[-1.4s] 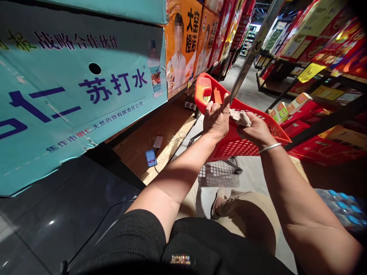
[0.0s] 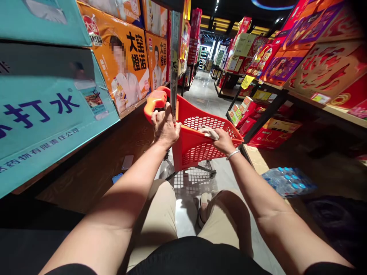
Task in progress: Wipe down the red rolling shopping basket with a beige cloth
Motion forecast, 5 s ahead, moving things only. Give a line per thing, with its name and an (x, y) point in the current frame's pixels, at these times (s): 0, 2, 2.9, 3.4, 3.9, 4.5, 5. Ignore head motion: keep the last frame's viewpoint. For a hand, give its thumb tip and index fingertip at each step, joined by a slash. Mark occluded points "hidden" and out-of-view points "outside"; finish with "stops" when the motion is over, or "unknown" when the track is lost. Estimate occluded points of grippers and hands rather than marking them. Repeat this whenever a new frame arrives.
beige cloth: (210, 134) hidden (224, 154) (182, 161) (216, 158) (230, 143) (208, 138)
left hand: (180, 123)/(173, 106) (187, 141)/(186, 135) stops

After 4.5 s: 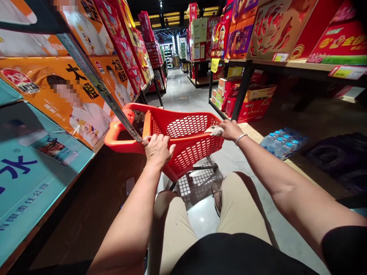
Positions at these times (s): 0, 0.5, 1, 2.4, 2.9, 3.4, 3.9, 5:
red rolling shopping basket: (178, 137) (180, 138) (179, 136) (178, 136) (179, 130) (179, 132) (178, 131) (177, 130)
beige cloth: (215, 131) (192, 135) (190, 136) (213, 141) (203, 148) (202, 150) (197, 150) (222, 132)
left hand: (173, 145)/(169, 142) (174, 147)/(175, 137) (181, 148)/(179, 136) (177, 145)/(175, 131) (192, 151)/(190, 139) (186, 147)/(189, 141) (180, 149)/(188, 141) (190, 144)/(189, 141)
right hand: (218, 133)/(217, 129) (200, 141)/(197, 136) (197, 140)/(195, 136) (214, 144)/(219, 142) (209, 153)/(210, 150) (206, 154)/(205, 151) (204, 160)/(198, 156) (226, 135)/(224, 133)

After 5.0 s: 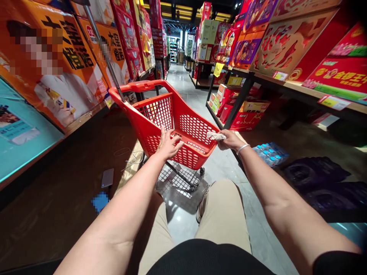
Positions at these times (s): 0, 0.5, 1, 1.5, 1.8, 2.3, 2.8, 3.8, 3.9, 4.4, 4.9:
beige cloth: (216, 137) (203, 150) (189, 165) (207, 145) (207, 140) (198, 147) (207, 137) (182, 153) (182, 153) (205, 153) (205, 149)
left hand: (182, 143)/(181, 140) (180, 142)/(181, 140) (172, 146)/(180, 139) (184, 142)/(182, 139) (186, 140)/(183, 137) (187, 144)/(188, 138) (185, 154)/(183, 152) (180, 158)/(180, 155) (179, 158)/(180, 155) (181, 156)/(182, 155) (177, 154)/(179, 154)
right hand: (220, 140)/(218, 138) (202, 153)/(197, 147) (189, 168)/(185, 167) (211, 149)/(210, 144) (212, 145)/(210, 143) (201, 152)/(201, 150) (211, 142)/(208, 137) (187, 163)/(187, 150) (188, 163)/(187, 151) (197, 157)/(205, 151) (199, 158)/(203, 148)

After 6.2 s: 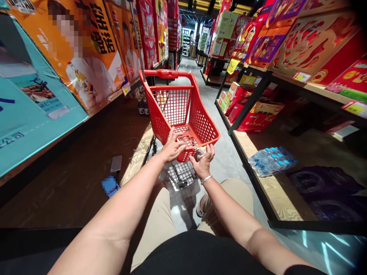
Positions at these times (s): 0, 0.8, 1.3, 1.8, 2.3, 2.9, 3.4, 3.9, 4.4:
beige cloth: (200, 154) (218, 145) (193, 158) (186, 157) (210, 142) (202, 150) (207, 136) (196, 143) (186, 144)
left hand: (185, 146)/(185, 148) (183, 146)/(183, 149) (183, 146)/(183, 149) (180, 146)/(180, 149) (185, 147)/(182, 149) (181, 153)/(187, 149) (186, 154)/(189, 145) (187, 155)/(189, 146) (182, 152)/(180, 148)
right hand: (194, 155)/(206, 146) (211, 151)/(222, 144) (189, 162)/(197, 157) (191, 159)/(185, 151) (215, 142)/(210, 140) (205, 152)/(200, 147) (208, 141)/(202, 135) (200, 141)/(193, 138) (190, 141)/(183, 138)

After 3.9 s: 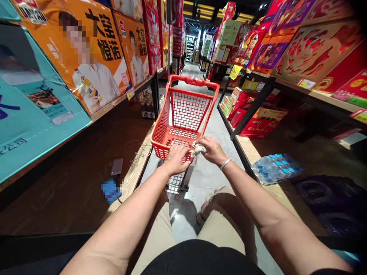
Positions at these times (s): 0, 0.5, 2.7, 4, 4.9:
red rolling shopping basket: (183, 124) (178, 123) (176, 129) stops
beige cloth: (198, 149) (188, 150) (182, 134) (183, 166) (184, 145)
left hand: (188, 161)/(190, 151) (184, 157)/(182, 153) (175, 160)/(176, 160) (172, 158)/(172, 161) (170, 157)/(170, 159)
right hand: (202, 147)/(195, 144) (191, 146)/(185, 143) (187, 136)/(182, 134) (183, 155)/(187, 154) (185, 150)/(183, 144)

